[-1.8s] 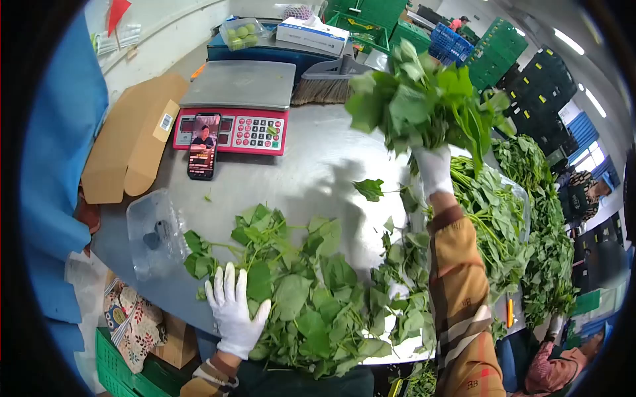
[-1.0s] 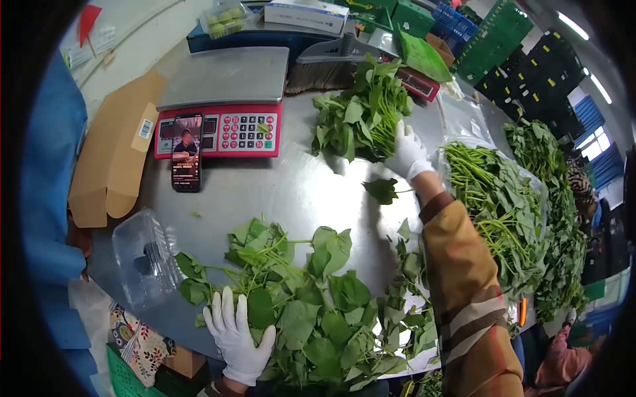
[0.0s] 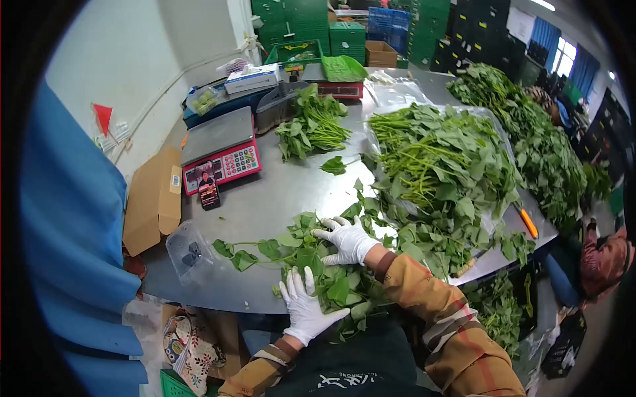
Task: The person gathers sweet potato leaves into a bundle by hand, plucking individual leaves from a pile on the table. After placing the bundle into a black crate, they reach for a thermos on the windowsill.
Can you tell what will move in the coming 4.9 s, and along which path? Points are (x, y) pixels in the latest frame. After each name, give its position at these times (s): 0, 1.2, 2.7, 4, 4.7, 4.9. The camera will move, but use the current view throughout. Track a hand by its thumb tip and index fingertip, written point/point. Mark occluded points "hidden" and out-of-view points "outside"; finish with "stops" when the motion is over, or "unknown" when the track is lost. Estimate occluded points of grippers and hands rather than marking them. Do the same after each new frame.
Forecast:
heap of loose plucked leaves: (333, 270) (469, 279) (487, 322) stops
small leafy sprig: (243, 255) (243, 255) (270, 239) hidden hidden hidden
wooden-handled knife: (463, 268) hidden (501, 277) (393, 238) (401, 244) (401, 244)
left hand: (346, 310)/(305, 267) (478, 338)/(483, 304) (332, 256)/(304, 240) (398, 330)/(406, 315) (388, 335)/(394, 322) (388, 334)/(393, 321)
right hand: (325, 264)/(315, 231) (485, 286)/(480, 277) (512, 274)/(502, 270) (411, 261)/(418, 249) (412, 279)/(442, 266) (411, 276)/(440, 264)

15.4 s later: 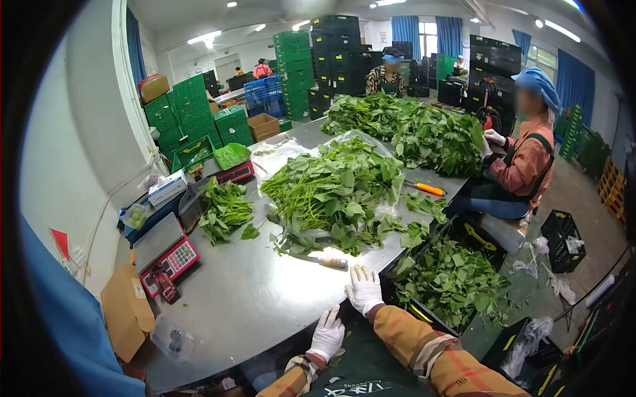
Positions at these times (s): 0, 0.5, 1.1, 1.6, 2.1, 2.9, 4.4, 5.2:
left hand: (342, 330)/(339, 329) (336, 331)/(332, 331) (337, 331)/(333, 330) (340, 334)/(336, 333) (348, 357)/(339, 354) (345, 349)/(341, 349) (339, 345)/(336, 345) (336, 346)/(333, 345)
right hand: (347, 288)/(353, 268) (357, 314)/(357, 288) (392, 271)/(396, 266) (417, 278)/(423, 273) (423, 291)/(429, 281) (422, 278)/(428, 271) (415, 278)/(422, 275) (405, 279)/(411, 276)

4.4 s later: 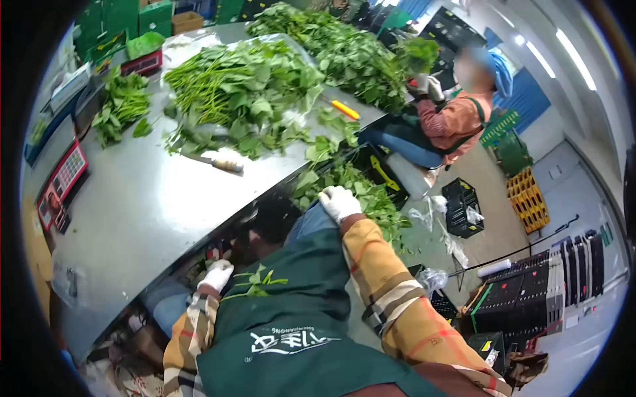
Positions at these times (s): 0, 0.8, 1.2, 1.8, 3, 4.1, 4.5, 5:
right hand: (320, 195)/(326, 193) (308, 194)/(314, 192) (301, 193)/(308, 191) (302, 192)/(308, 193) (293, 194)/(301, 195) stops

